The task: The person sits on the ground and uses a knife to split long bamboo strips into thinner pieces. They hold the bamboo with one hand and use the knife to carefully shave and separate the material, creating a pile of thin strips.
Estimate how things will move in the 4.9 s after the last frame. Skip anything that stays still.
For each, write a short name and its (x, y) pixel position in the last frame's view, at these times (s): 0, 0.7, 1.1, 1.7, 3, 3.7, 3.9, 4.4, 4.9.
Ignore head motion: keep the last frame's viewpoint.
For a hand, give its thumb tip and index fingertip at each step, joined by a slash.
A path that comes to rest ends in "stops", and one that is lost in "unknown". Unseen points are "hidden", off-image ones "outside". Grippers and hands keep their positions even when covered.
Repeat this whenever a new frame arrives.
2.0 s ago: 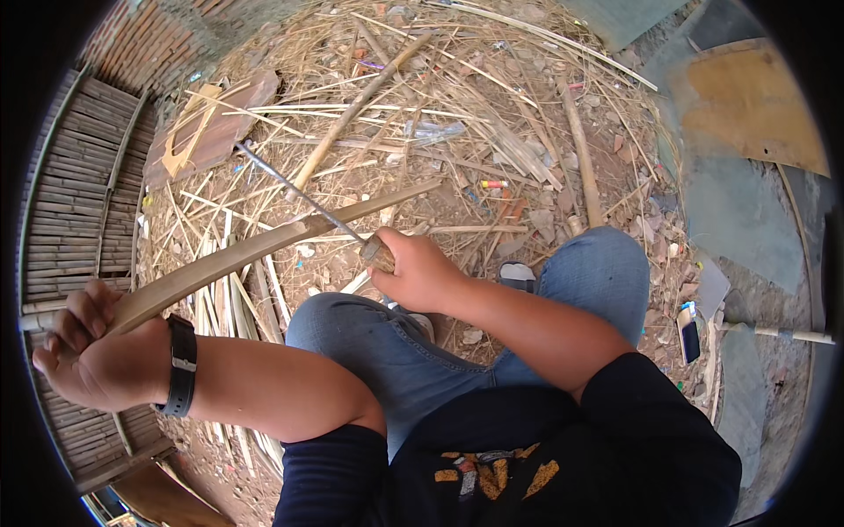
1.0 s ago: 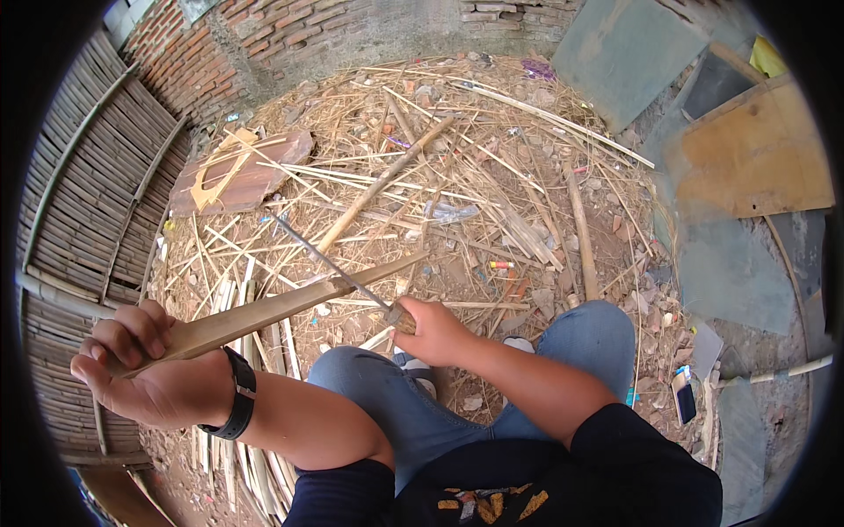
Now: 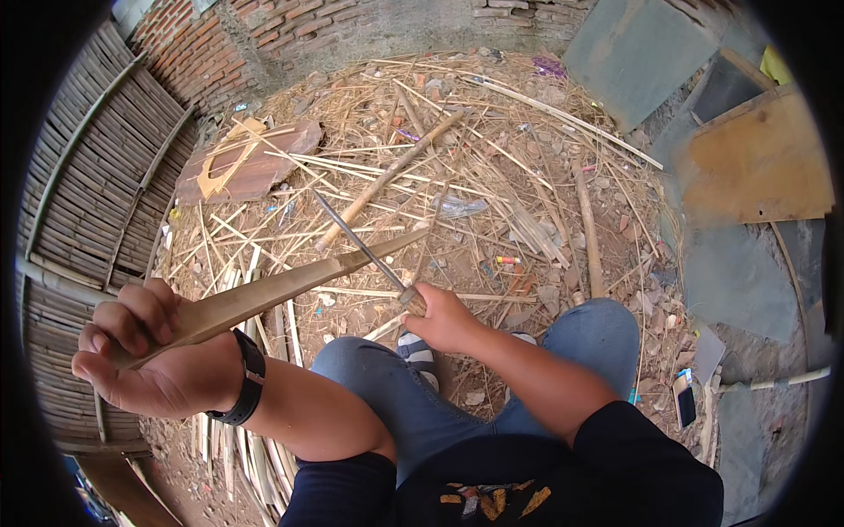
long knife with wooden handle: (372, 257) (366, 241) (344, 269) (314, 304) (342, 249) (345, 255) (333, 269) (325, 265) (321, 266)
long split bamboo strip: (297, 279) (323, 236) (295, 269) (272, 281) (279, 265) (310, 307) (304, 289) (293, 283) (299, 287)
left hand: (85, 363)/(112, 345) (138, 221)/(184, 249) (74, 319)/(115, 325) (86, 306)/(117, 316) unknown
right hand: (405, 316)/(410, 297) (402, 311)/(410, 294) (400, 329)/(401, 308) (383, 345)/(381, 324) (373, 316)/(382, 302) (376, 319)/(384, 304) (369, 333)/(378, 316) (373, 334)/(376, 310) (379, 323)/(377, 298)

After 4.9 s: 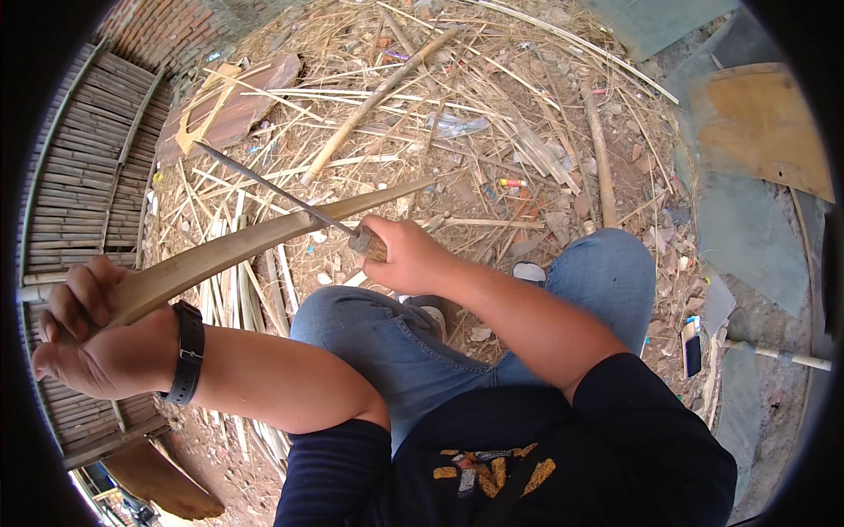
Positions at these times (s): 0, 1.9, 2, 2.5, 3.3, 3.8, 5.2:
long knife with wooden handle: (298, 203) (338, 193) (323, 201) (332, 189) (327, 200) (310, 207) (301, 220)
long split bamboo strip: (264, 236) (278, 242) (278, 240) (290, 242) (299, 253) stops
right hand: (369, 262)/(366, 233) (387, 256)/(388, 234) (384, 259)/(385, 235) (389, 251)/(395, 232) (388, 257)/(390, 241) (380, 262)/(375, 228) (397, 267)/(375, 237)

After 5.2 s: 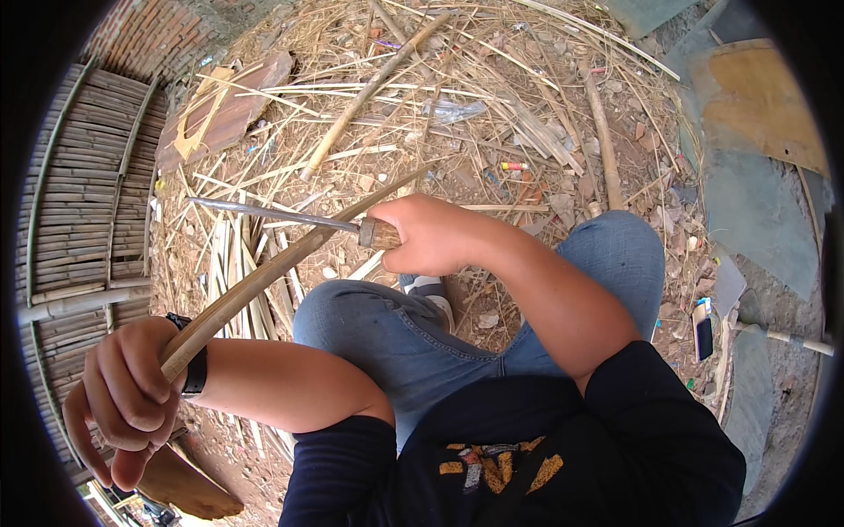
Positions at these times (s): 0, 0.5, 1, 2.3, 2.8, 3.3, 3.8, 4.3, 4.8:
long knife with wooden handle: (297, 217) (315, 208) (299, 219) (533, 21) (590, 49) (527, 20) (348, 249) (379, 194) (426, 72)
long split bamboo strip: (290, 256) (291, 256) (291, 251) (263, 275) (430, 173) (459, 139) (355, 104) (394, 102) (371, 56)
left hand: (130, 496)/(110, 473) (128, 496)/(109, 473) (120, 476)/(106, 455) unknown
right hand: (395, 260)/(373, 230) (398, 247)/(376, 216) (398, 255)/(383, 235) (495, 95)/(497, 78) (545, 107)/(546, 93) (491, 120)/(495, 98) (460, 212)/(457, 200) (494, 162)/(493, 144) (544, 129)/(555, 105)

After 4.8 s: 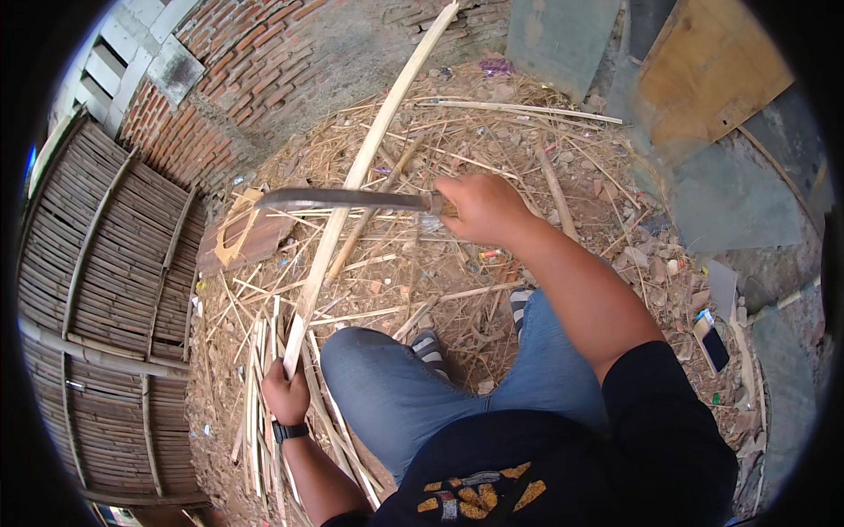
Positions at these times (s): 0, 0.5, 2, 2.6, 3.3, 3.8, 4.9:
long knife with wooden handle: (369, 200) (379, 199) (389, 171) (399, 159) (426, 131) (410, 146) (447, 129)
long split bamboo strip: (350, 191) (395, 164) (408, 172) (408, 163) (407, 162) (402, 161) (422, 189)
left hand: (298, 359)/(292, 374) (339, 281)/(330, 288) (337, 288)/(330, 292) (344, 289)/(336, 293) (341, 287)/(333, 290) (340, 288)/(330, 291) (357, 274)/(334, 278)
right hand: (447, 216)/(451, 198) (447, 213)/(443, 195) (447, 201)/(453, 181) (457, 192)/(463, 178) (462, 176)/(467, 158) (459, 189)/(459, 171) (439, 175)/(446, 173)

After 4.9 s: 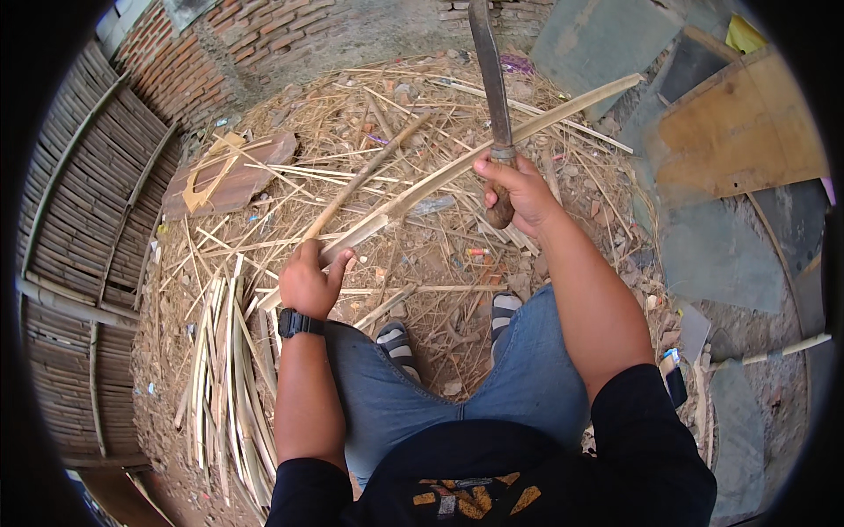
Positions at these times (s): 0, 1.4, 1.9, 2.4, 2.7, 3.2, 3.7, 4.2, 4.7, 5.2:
long knife with wooden handle: (498, 116) (381, 180) (389, 174) (418, 130) (374, 204) (376, 204) (363, 218) (376, 195) (382, 196) (363, 216)
long split bamboo strip: (448, 173) (426, 149) (438, 141) (426, 139) (434, 134) (433, 135) (440, 143) (428, 127) (388, 193) (346, 225)
left hand: (349, 251)/(320, 250) (328, 254)/(316, 249) (334, 247)/(322, 248) (335, 248)/(319, 262) (337, 249)/(324, 261) (339, 248)/(329, 255) (358, 267)/(334, 266) (334, 256)/(318, 262) (270, 384)/(264, 392) (264, 436)/(264, 443)
right hand: (477, 163)/(481, 162) (444, 210)/(449, 193) (455, 202)/(464, 191) (467, 183)/(471, 172) (445, 217)/(444, 198) (453, 215)/(453, 203) (434, 235)/(434, 216) (452, 207)/(456, 196) (457, 224)/(458, 208) (442, 236)/(448, 218)

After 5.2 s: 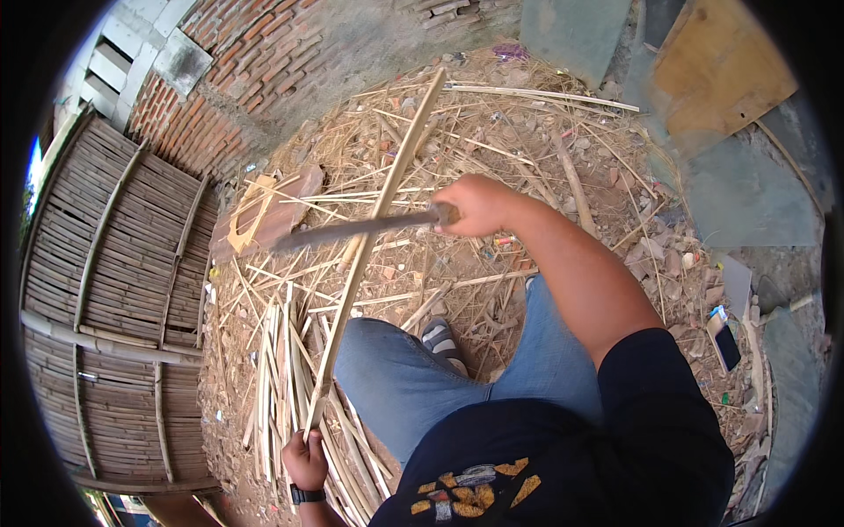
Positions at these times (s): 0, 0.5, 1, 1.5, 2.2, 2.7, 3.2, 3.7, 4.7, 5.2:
long knife with wooden handle: (372, 225) (375, 219) (383, 224) (368, 257) (375, 193) (361, 217) (408, 127) (396, 137) (392, 153) (394, 154)
long split bamboo strip: (368, 237) (372, 230) (375, 247) (369, 233) (384, 217) (379, 209) (352, 213) (381, 216) (368, 212) (404, 190)
left hand: (314, 430)/(314, 437) (319, 431)/(321, 437) (312, 439)/(310, 444) (313, 421)/(310, 423) (338, 417)/(347, 427) (343, 410)/(348, 417) (343, 401)/(351, 409) (363, 418)/(361, 418) (333, 397)/(335, 399) (367, 341)/(365, 344)
right hand: (444, 229)/(447, 213) (449, 220)/(450, 206) (458, 217)/(461, 197) (444, 231)/(441, 212) (451, 203)/(450, 189) (441, 228)/(437, 215) (456, 178)/(460, 166) (459, 179)/(465, 171) (456, 193)/(460, 182) (449, 208)/(451, 198)

